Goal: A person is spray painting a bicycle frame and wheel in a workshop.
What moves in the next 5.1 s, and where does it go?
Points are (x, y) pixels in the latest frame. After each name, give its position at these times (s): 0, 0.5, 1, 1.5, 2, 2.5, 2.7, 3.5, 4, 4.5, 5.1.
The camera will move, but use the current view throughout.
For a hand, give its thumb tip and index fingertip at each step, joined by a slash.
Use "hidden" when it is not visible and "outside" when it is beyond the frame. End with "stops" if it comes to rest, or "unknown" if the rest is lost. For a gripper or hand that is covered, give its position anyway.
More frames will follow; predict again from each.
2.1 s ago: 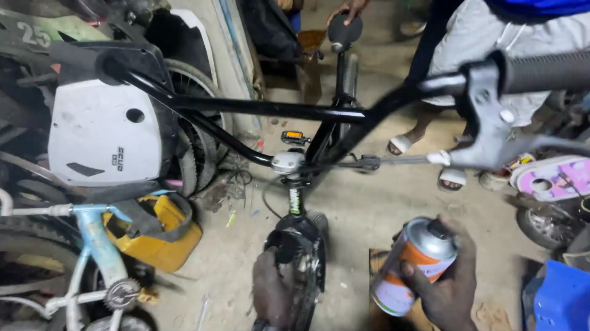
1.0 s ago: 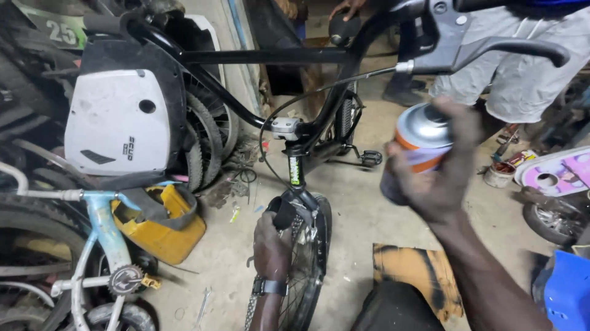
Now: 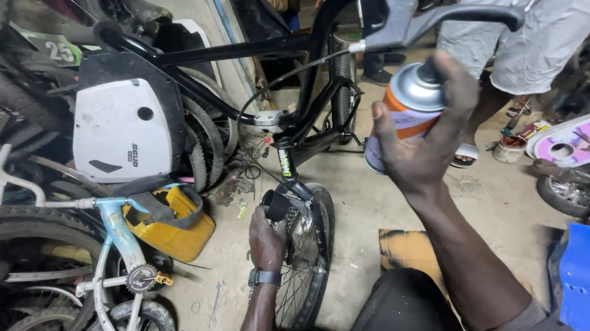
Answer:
orange and white spray paint can: (406, 118) (375, 186) (367, 188) (382, 192) (378, 167) (391, 111) (409, 95) (388, 285) (301, 201) (316, 180) (357, 171)
black spray can cap: (276, 205) (280, 206) (282, 207) (282, 207) (275, 200) (285, 218) (304, 211) (306, 200) (339, 224) (352, 238) (352, 235)
black BMX bicycle: (288, 147) (291, 148) (294, 149) (296, 148) (291, 146) (285, 148) (285, 146) (309, 145) (316, 141) (320, 145) (325, 145)
left hand: (284, 221)/(272, 211) (288, 219)/(277, 214) (290, 219)/(279, 215) (290, 224)/(279, 214) (288, 214)/(276, 205) (299, 230)/(287, 222) (310, 230)/(305, 222) (310, 218)/(304, 204) (321, 238)/(335, 218) (341, 242)/(346, 227) (338, 242)/(346, 231)
right hand: (383, 105)/(446, 59) (355, 178)/(388, 147) (346, 177)/(376, 146) (364, 174)/(399, 136) (373, 141)/(394, 73) (392, 81)/(398, 28) (407, 62)/(406, 22) (371, 255)/(414, 200) (291, 174)/(289, 139) (309, 169)/(299, 137) (344, 137)/(353, 124)

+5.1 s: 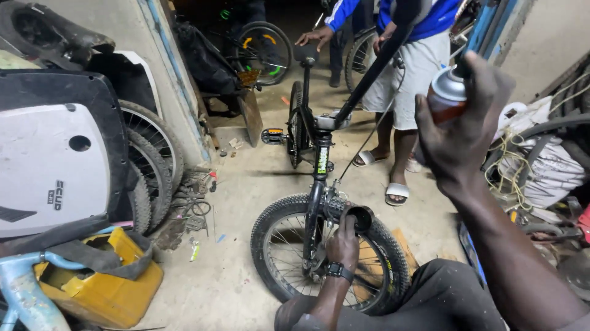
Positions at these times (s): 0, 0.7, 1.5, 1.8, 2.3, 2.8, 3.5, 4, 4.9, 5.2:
orange and white spray paint can: (445, 103) (406, 125) (377, 162) (361, 150) (380, 135) (361, 178) (398, 144) (425, 190) (373, 125) (344, 162)
black spray can cap: (357, 220) (354, 219) (355, 219) (354, 221) (359, 223) (355, 226) (361, 219) (328, 209) hidden hidden
black BMX bicycle: (323, 147) (316, 148) (314, 148) (309, 149) (310, 148) (308, 151) (313, 146) (326, 135) (290, 140) (282, 139)
left hand: (345, 229)/(352, 217) (342, 230)/(348, 212) (347, 229)/(350, 218) (348, 232)/(349, 221) (351, 239)/(354, 225) (354, 239)/(352, 224) (352, 236)/(360, 214) (346, 222)/(327, 207) (94, 21)/(79, 48) (79, 2)/(63, 24)
right hand: (417, 93)/(467, 60) (388, 125)/(412, 96) (361, 170)/(372, 136) (350, 160)/(353, 132) (361, 144)/(375, 103) (349, 184)/(360, 151) (383, 132)/(404, 106) (414, 174)/(423, 149) (357, 118)/(373, 88) (330, 157)/(337, 130)

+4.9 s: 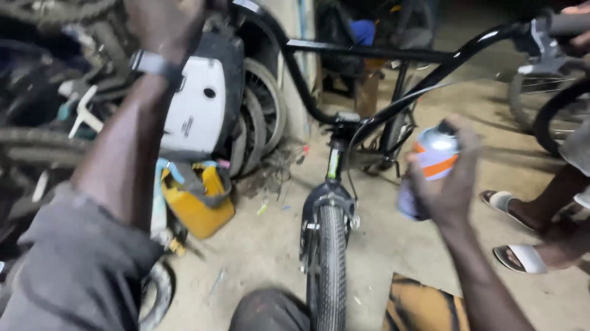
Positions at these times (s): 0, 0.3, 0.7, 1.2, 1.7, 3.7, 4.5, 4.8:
orange and white spray paint can: (428, 170) (380, 197) (395, 180) (403, 176) (398, 176) hidden outside outside
black spray can cap: hidden hidden (265, 186) (305, 228) (293, 219) (415, 47) outside outside
black BMX bicycle: (338, 147) (335, 142) (346, 139) (353, 136) (349, 134) outside outside outside
left hand: outside/(167, 21) outside (264, 213)/(259, 226) (334, 257)/(297, 233) (317, 253)/(292, 223) (500, 27)/(456, 72) outside outside
right hand: (411, 154)/(449, 122) (368, 184)/(388, 156) (383, 166)/(410, 143) (391, 163)/(419, 138) (386, 163)/(412, 139) unknown

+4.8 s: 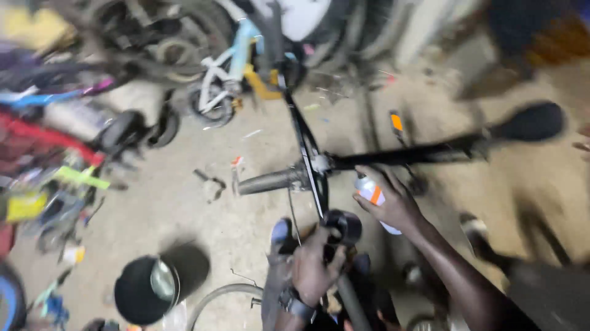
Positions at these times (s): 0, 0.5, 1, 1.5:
orange and white spray paint can: (376, 200) (387, 191) (389, 195) (356, 210)
right hand: (358, 195)/(360, 168) (373, 186)/(377, 163) (375, 189)/(382, 166) (346, 210)/(350, 192)

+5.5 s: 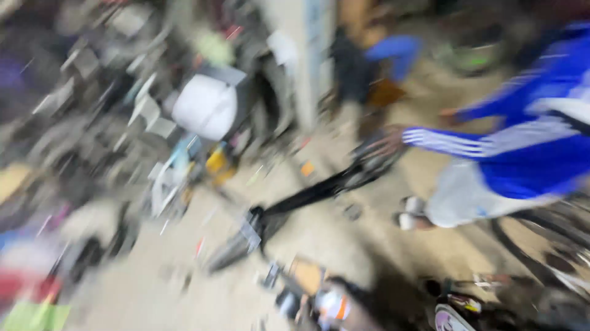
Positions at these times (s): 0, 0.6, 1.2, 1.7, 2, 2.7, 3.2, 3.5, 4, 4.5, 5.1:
orange and white spray paint can: (332, 306) (358, 241) (319, 175) (268, 181) (276, 173) (276, 162) (286, 162) (287, 167) (301, 179) (299, 184) (263, 179)
black spray can cap: (288, 303) (274, 316) (264, 321) outside (256, 329) outside outside (271, 324) (271, 297) (271, 300) (273, 276)
black BMX bicycle: (267, 219) (267, 219) (262, 212) (257, 216) (256, 215) (262, 217) (265, 220) (261, 214) (258, 205) (254, 206) (251, 205)
left hand: (317, 313)/(306, 305) (287, 298)/(281, 312) (273, 300)/(264, 317) (269, 310)/(266, 325) (269, 307)/(260, 325) (272, 312)/(275, 326) (277, 323)/outside (272, 306)/(276, 322) (272, 274)/(271, 302) (282, 285)/(274, 294) (284, 258)/(285, 267)
right hand: (333, 324)/(341, 302) (350, 243)/(342, 220) (309, 181)/(298, 167) (260, 188)/(250, 175) (270, 182)/(257, 172) (271, 170)/(258, 164) (280, 169)/(270, 164) (279, 173)/(269, 164) (292, 183)/(284, 170) (288, 187)/(277, 170) (253, 187)/(237, 176)

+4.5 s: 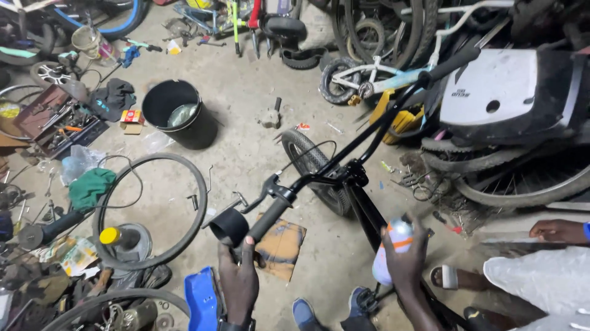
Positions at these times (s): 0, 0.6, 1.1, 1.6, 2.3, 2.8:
orange and white spray paint can: (393, 250) (391, 192) (398, 195) (391, 209) (342, 304) (316, 298)
black spray can cap: (230, 227) (249, 230) (249, 229) stops
black BMX bicycle: (353, 182) (338, 180) (345, 176) (354, 174) (347, 177) (347, 165)
left hand: (246, 239)/(239, 228) (272, 243)/(262, 244) (273, 242)/(262, 241) (271, 243)/(260, 248) (272, 241)/(261, 243) (271, 240)/(257, 234)
right hand: (385, 232)/(411, 213) (375, 179)/(389, 152) (385, 181)/(407, 153) (381, 192)/(400, 172) (329, 283)/(350, 261) (301, 293)/(320, 261)

